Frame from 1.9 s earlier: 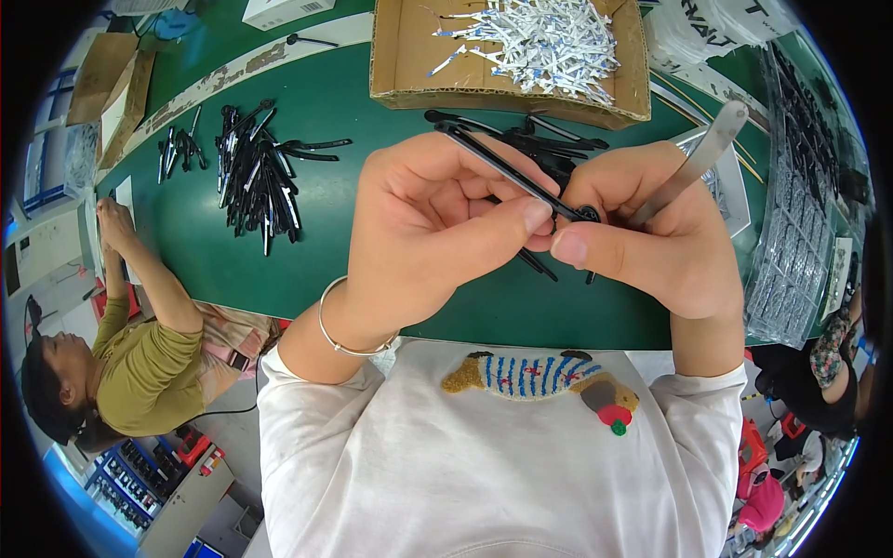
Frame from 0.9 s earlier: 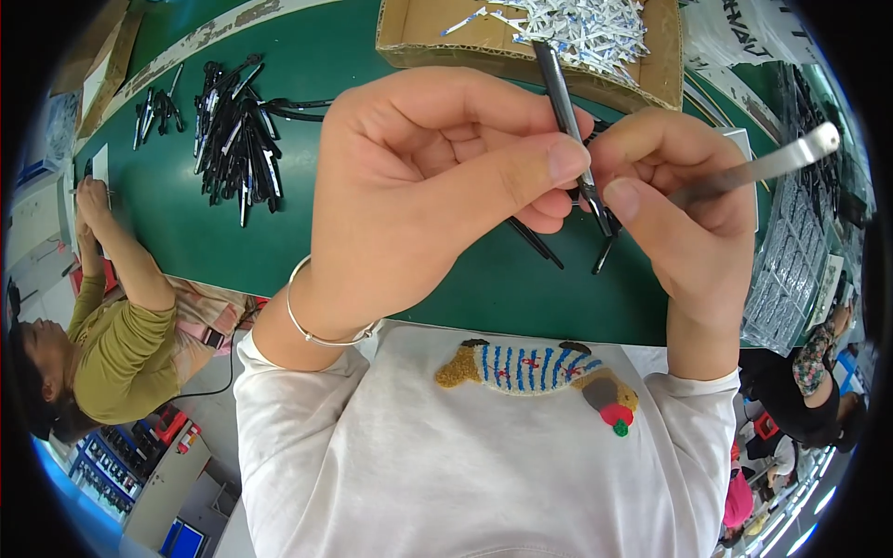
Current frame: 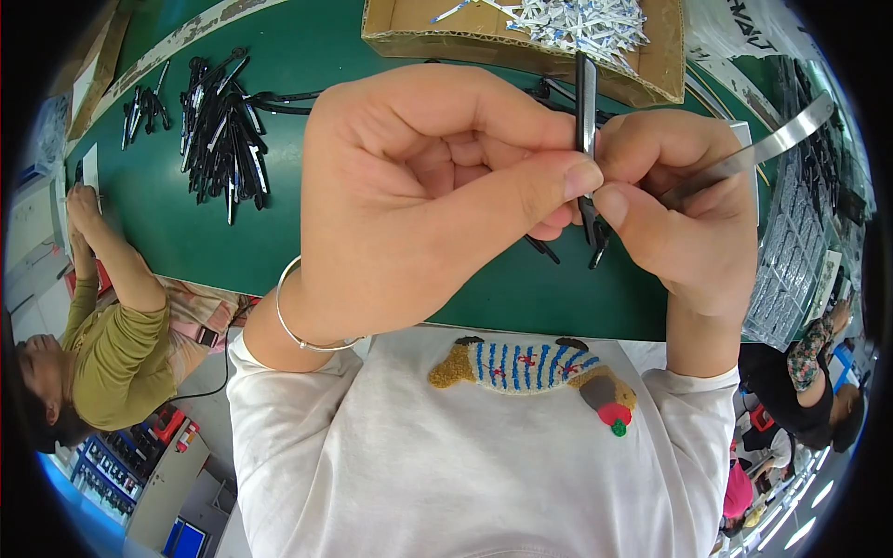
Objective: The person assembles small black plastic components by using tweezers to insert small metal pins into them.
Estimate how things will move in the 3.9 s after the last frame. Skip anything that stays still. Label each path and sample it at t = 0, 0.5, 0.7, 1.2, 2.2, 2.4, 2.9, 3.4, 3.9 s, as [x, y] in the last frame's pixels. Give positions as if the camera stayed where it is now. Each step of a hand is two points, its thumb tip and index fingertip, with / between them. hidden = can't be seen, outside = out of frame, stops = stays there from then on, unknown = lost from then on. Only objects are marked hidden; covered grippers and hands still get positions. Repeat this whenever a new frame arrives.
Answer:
metal tweezers: [746, 156] [740, 147] [736, 143] [713, 121] [631, 163] [628, 189] [613, 211] [646, 179] [701, 201]
black plastic arm with silver trim: [586, 145] [582, 148] [583, 158] [587, 172] [511, 152] [500, 161] [504, 241] [520, 195] [531, 117]
left hand: [562, 176]/[564, 140] [562, 178]/[573, 140] [564, 181]/[579, 151] [565, 199]/[577, 173] [535, 179]/[509, 104] [526, 179]/[509, 110] [525, 195]/[549, 173] [570, 210]/[534, 163] [532, 135]/[548, 80]
right hand: [599, 203]/[618, 201] [591, 190]/[611, 200] [590, 175]/[605, 205] [602, 123]/[601, 209] [673, 205]/[676, 153] [661, 202]/[663, 163] [655, 237]/[674, 190] [687, 200]/[690, 168] [600, 210]/[607, 170]

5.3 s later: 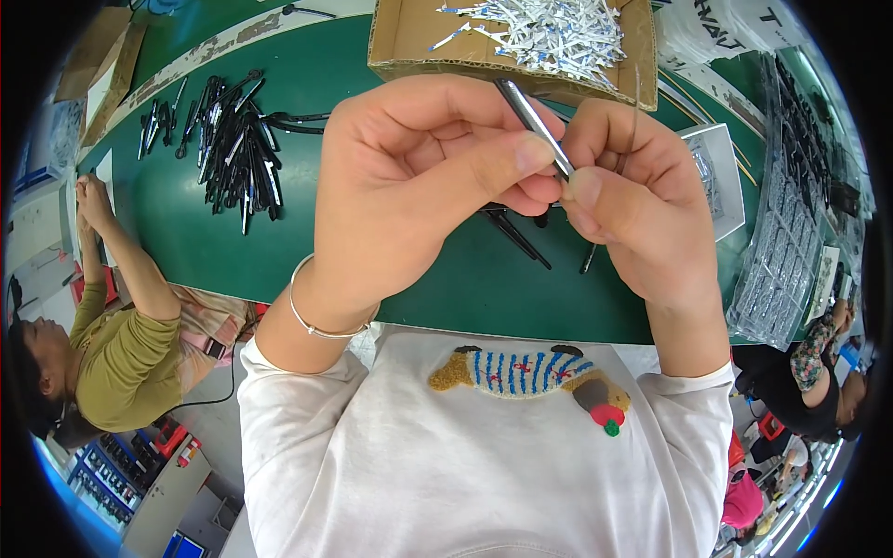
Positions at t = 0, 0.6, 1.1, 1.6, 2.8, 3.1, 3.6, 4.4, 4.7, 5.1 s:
metal tweezers: [624, 156] [636, 143] [632, 155] [614, 176] [648, 146] [666, 152] [629, 130] hidden hidden hidden
black plastic arm with silver trim: [541, 137] [539, 134] [538, 139] [532, 130] [538, 167] [528, 158] [540, 168] hidden hidden hidden
left hand: [522, 128]/[535, 122] [524, 139]/[533, 127] [521, 144]/[529, 129] [522, 142]/[528, 125] [515, 147]/[503, 160] [509, 138]/[498, 152] [515, 151]/[505, 160] [458, 160]/[464, 132] [299, 112]/[303, 100] [488, 102]/[519, 80]
right hand: [574, 181]/[576, 175] [574, 182]/[574, 177] [574, 191]/[581, 190] [550, 183]/[561, 193] [564, 128]/[567, 189] [598, 122]/[598, 177] [559, 151]/[564, 187] [639, 134]/[660, 170] [598, 127]/[622, 155] [547, 140]/[525, 87]

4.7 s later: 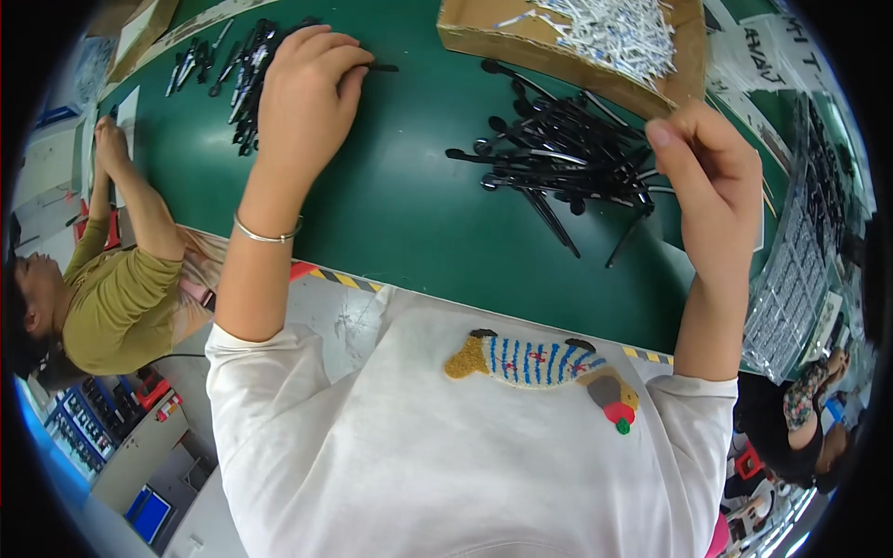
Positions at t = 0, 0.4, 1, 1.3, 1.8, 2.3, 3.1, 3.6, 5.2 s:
metal tweezers: hidden hidden [703, 138] [691, 199] [647, 200] [629, 223] [657, 246] hidden [747, 216]
black plastic arm: hidden [580, 92] [633, 104] [627, 129] [622, 138] [619, 148] [622, 151] [611, 130] [625, 78]
white and blue backing strip: hidden [577, 90] [628, 104] [627, 133] [623, 141] [630, 155] [640, 176] hidden hidden
left hand: [358, 61]/[365, 50] [570, 77]/[594, 68] [489, 124]/[504, 78] [546, 136]/[576, 97] [559, 137]/[585, 108] [573, 147]/[595, 129] [560, 148]/[585, 132] [534, 127]/[555, 105] [580, 83]/[583, 56]
right hand: [654, 125]/[672, 155] [607, 128]/[599, 74] [660, 133]/[656, 102] [654, 165]/[659, 119] [644, 159]/[655, 132] [642, 163]/[647, 142] [636, 177]/[656, 163] [716, 77]/[703, 27] [658, 182]/[678, 131]

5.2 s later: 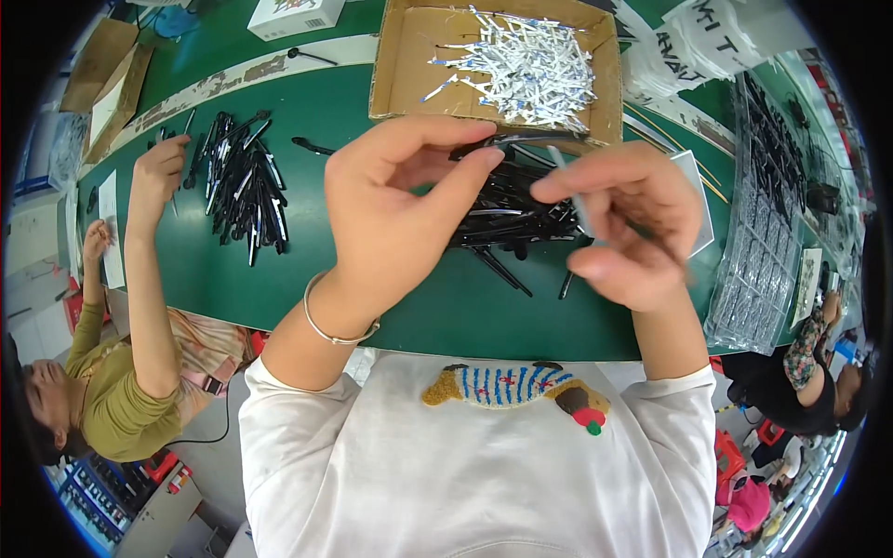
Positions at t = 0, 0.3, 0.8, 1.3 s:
metal tweezers: [656, 240] [637, 214] [627, 189] [584, 184]
black plastic arm: [527, 138] [532, 148] [524, 161] [517, 174]
thin silver metal strip: [569, 188] [539, 179] [532, 171] [530, 168]
right hand: [566, 232]/[575, 182] [569, 193]/[566, 171] [555, 184]/[555, 167] [552, 185]/[562, 166]

